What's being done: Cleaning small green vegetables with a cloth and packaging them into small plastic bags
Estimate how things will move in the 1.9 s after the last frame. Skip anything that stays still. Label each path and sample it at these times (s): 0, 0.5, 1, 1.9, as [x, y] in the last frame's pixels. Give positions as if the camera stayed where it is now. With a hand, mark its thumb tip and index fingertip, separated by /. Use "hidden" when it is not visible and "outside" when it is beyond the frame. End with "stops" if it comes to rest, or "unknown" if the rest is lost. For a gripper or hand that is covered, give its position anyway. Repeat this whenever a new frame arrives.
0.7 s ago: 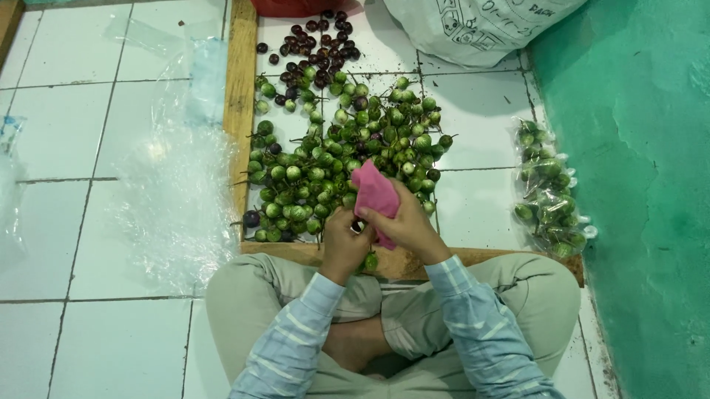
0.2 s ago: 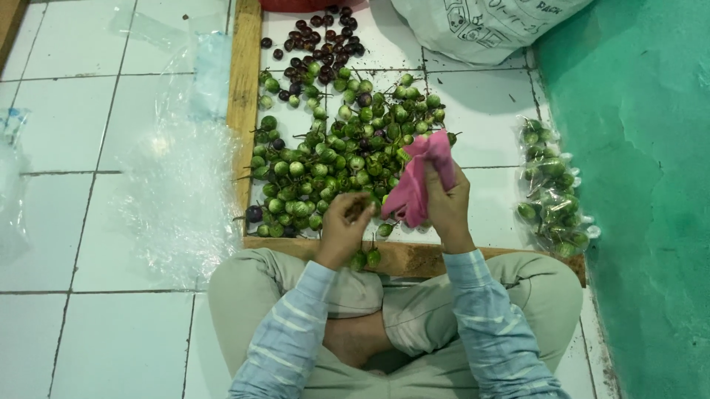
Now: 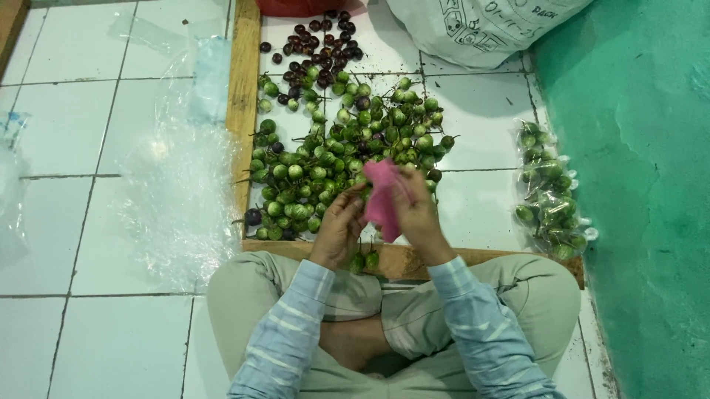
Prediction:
pink cloth: [383, 197] [374, 200] [358, 211] [396, 191]
small round green eggplant: [358, 207] hidden hidden [376, 209]
left hand: [363, 200]/[363, 182] [366, 206]/[367, 208] [359, 205]/[362, 209] [387, 225]/[379, 180]
right hand: [385, 179]/[377, 171] [369, 194]/[378, 202] [352, 213]/[358, 196] [368, 185]/[366, 184]

